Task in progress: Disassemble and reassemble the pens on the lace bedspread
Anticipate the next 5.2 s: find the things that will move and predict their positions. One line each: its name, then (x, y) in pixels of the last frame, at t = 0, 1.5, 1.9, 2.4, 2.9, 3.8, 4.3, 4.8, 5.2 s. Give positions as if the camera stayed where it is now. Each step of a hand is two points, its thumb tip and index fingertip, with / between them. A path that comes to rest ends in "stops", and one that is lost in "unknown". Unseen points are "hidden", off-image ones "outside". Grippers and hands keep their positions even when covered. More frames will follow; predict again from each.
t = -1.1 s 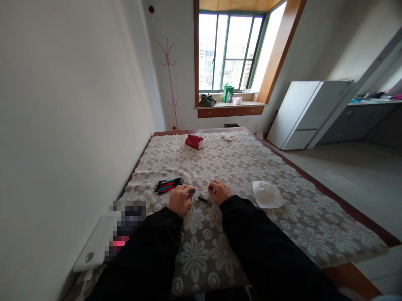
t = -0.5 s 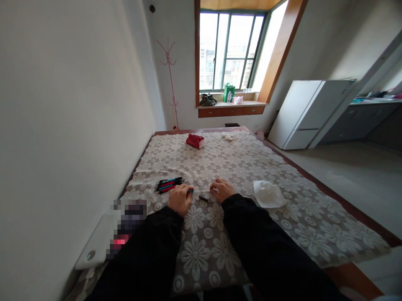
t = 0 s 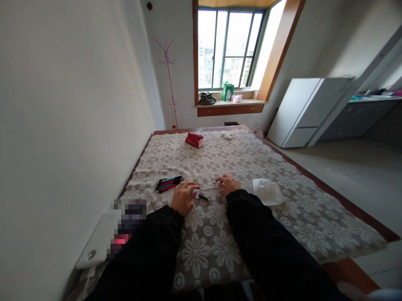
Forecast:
left hand: (195, 194)/(201, 190) (203, 203)/(205, 200) (202, 204)/(204, 202) (199, 200)/(201, 198) (199, 200)/(200, 198) (199, 199)/(200, 197) (199, 197)/(199, 194) stops
right hand: (221, 184)/(215, 182) (206, 195)/(202, 195) (206, 194)/(203, 194) (206, 195)/(202, 195) (203, 198)/(201, 198) (204, 198)/(201, 197) (203, 196)/(201, 196) (204, 194)/(203, 194) (205, 191)/(204, 192)

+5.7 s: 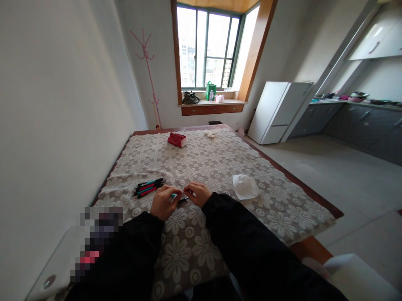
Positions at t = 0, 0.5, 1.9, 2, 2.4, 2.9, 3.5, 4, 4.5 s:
left hand: (180, 196)/(181, 194) (180, 195)/(180, 194) (180, 195)/(180, 193) (180, 195)/(180, 193) (180, 195)/(180, 194) (180, 195)/(180, 195) (180, 195)/(180, 194) (180, 194)/(177, 195) (179, 194)/(174, 201)

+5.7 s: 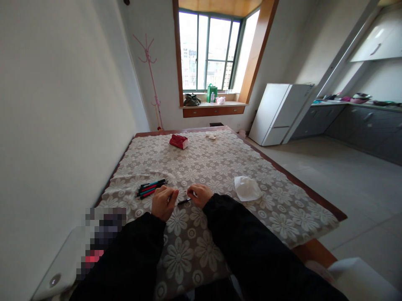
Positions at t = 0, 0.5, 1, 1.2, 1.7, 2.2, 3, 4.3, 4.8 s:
blue pen: (171, 196) (172, 194) (170, 196) (170, 195) (170, 197) (169, 195) (171, 196) (179, 193) (181, 193)
left hand: (177, 192)/(176, 198) (178, 192)/(178, 193) (174, 189)/(174, 195) (174, 189)/(175, 190) (177, 191)/(173, 201) (177, 191)/(176, 191) (170, 195)/(174, 187) (182, 195)/(185, 192) (184, 197)/(185, 194)

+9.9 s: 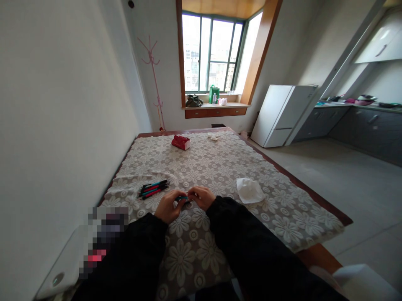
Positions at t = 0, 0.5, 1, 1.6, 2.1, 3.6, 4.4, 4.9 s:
blue pen: (183, 198) (183, 198) (184, 199) (178, 192) (179, 194) stops
left hand: (185, 200)/(187, 197) (185, 200)/(187, 197) (185, 200)/(187, 198) (179, 195)/(181, 192) (178, 198)/(182, 193) (184, 197)/(181, 200) (183, 195)/(184, 195) (185, 198)/(182, 199)
right hand: (190, 196)/(188, 197) (190, 196)/(189, 197) (190, 196)/(189, 198) (195, 192)/(193, 193) (197, 194)/(193, 194) (189, 197)/(185, 196) (188, 196)/(197, 205) (189, 195)/(189, 197)

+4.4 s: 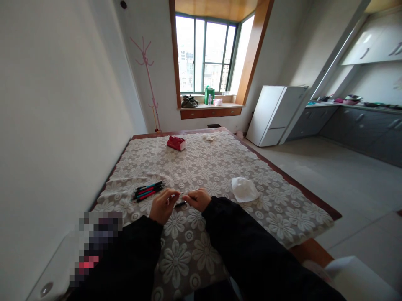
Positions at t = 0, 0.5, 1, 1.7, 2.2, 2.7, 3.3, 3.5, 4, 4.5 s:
right hand: (182, 198)/(192, 205) (184, 196)/(184, 198) (184, 196)/(185, 199) (184, 197)/(193, 205) (184, 196)/(187, 199) (184, 196)/(188, 202) (183, 200)/(183, 200) stops

